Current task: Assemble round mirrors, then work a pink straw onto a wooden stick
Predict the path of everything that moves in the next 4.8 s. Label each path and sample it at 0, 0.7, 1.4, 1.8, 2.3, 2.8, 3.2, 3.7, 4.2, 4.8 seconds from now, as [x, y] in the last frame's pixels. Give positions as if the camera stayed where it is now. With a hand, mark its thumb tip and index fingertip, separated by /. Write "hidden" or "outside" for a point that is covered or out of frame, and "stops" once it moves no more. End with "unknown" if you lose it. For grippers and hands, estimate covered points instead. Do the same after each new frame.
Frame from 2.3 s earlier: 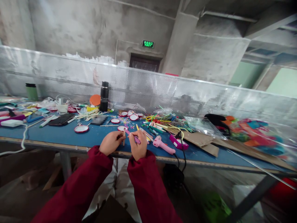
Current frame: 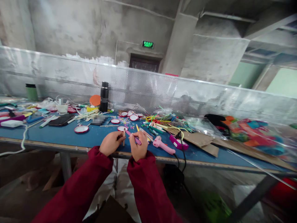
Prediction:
right hand: [133, 134]/[132, 138] [132, 134]/[132, 138] [132, 134]/[131, 137] [132, 133]/[131, 137] [132, 134]/[131, 137] [133, 133]/[132, 136] [133, 133]/[133, 136] [132, 132]/[131, 131] stops

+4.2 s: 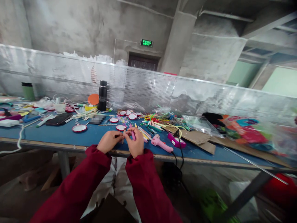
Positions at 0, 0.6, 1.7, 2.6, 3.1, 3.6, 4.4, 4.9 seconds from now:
right hand: [126, 133]/[127, 131] [130, 131]/[130, 130] [134, 131]/[131, 128] [134, 131]/[131, 129] [133, 131]/[132, 130] [134, 133]/[134, 134] [133, 133]/[131, 135] [132, 133]/[131, 135]

